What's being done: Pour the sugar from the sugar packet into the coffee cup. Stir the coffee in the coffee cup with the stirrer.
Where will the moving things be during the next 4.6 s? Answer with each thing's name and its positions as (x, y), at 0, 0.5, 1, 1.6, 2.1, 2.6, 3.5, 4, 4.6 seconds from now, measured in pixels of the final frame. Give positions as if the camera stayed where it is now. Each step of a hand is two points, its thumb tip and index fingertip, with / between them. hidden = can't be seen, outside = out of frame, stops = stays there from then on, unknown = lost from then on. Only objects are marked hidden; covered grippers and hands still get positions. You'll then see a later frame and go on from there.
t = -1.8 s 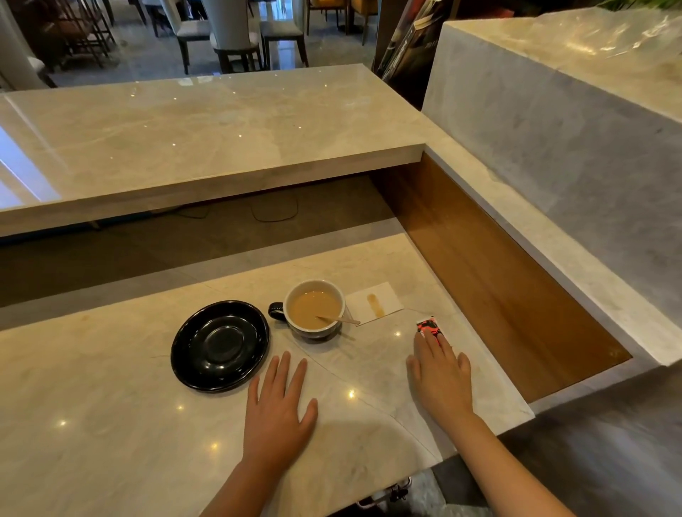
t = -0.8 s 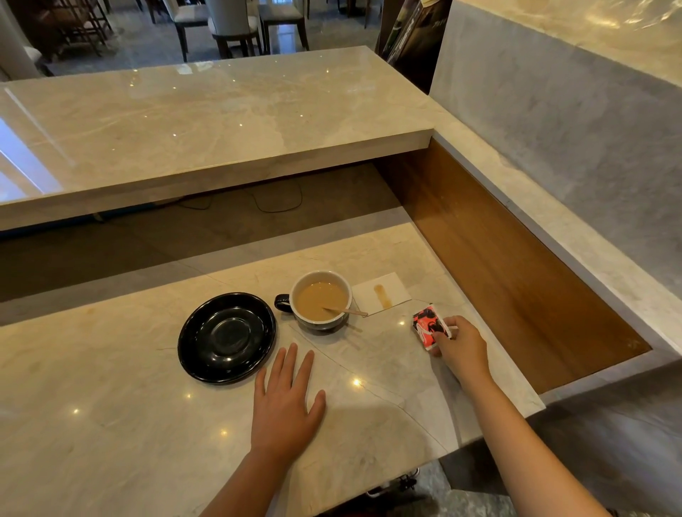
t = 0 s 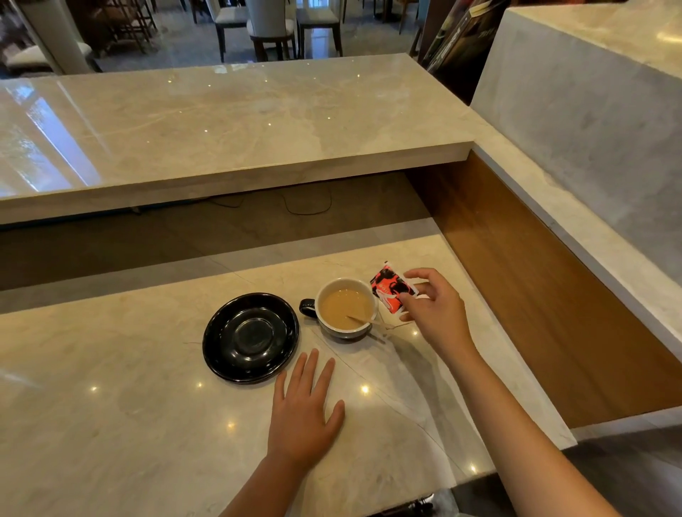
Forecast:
red and black sugar packet: (392, 288) (368, 287) (381, 285) (456, 310) (468, 342) stops
wooden stirrer: (369, 322) (369, 322) (369, 322) (369, 322) (369, 322) (369, 322) (364, 322) (360, 308) (386, 296)
right hand: (400, 293)/(404, 275) (381, 285)/(371, 268) (393, 288)/(394, 277) (469, 317)/(468, 314) (482, 343)/(479, 345) (464, 351)/(464, 336) (393, 329)/(383, 326) (372, 311)/(367, 303) (401, 296)/(399, 293)

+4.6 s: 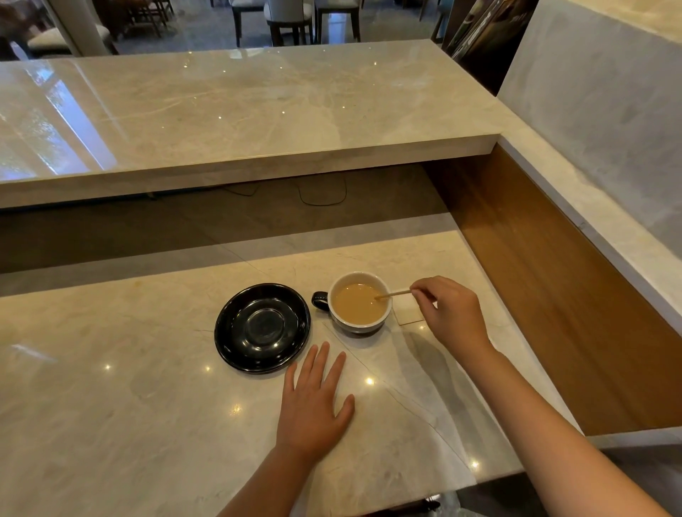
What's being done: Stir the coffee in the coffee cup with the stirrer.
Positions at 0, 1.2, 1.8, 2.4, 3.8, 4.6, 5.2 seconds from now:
wooden stirrer: (401, 292) (398, 311) (393, 293) (372, 309) (395, 301) (402, 311) (437, 307)
right hand: (416, 293)/(414, 290) (409, 310)/(408, 310) (409, 295)/(408, 295) (390, 308)/(387, 305) (409, 307)/(409, 310) (425, 312)/(418, 313) (479, 313)/(476, 315)

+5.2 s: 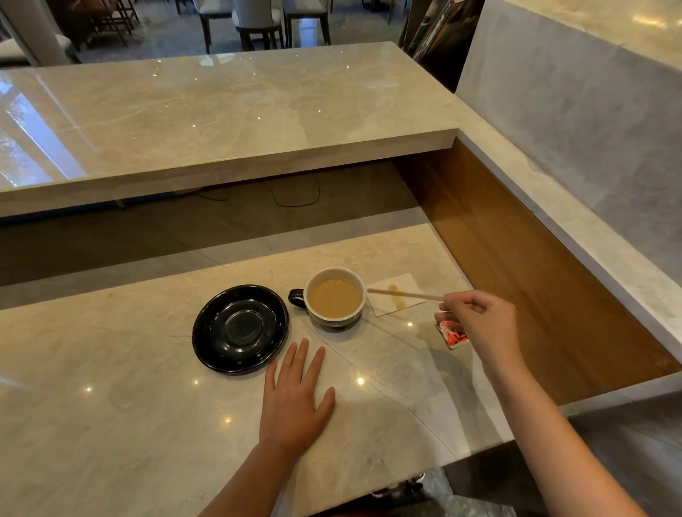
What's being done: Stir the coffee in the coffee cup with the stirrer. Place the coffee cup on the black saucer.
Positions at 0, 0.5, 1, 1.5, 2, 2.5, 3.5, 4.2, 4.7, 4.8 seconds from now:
wooden stirrer: (406, 294) (415, 294) (407, 311) (395, 308) stops
black and white coffee cup: (335, 297) (335, 297) (335, 297) (335, 297) (335, 297) (332, 299) (288, 297) (230, 318) stops
left hand: (330, 385)/(319, 344) (332, 386)/(320, 344) (332, 384)/(320, 343) (332, 384)/(320, 342) (332, 384)/(318, 342) (311, 404)/(304, 359) stops
right hand: (447, 298)/(443, 300) (435, 308)/(433, 306) (433, 357)/(425, 342) (424, 357)/(420, 350) (358, 322)/(363, 281) (323, 326)/(315, 269) (277, 330)/(270, 268) (224, 349)/(215, 291) (238, 351)/(215, 290) (242, 349)/(215, 290)

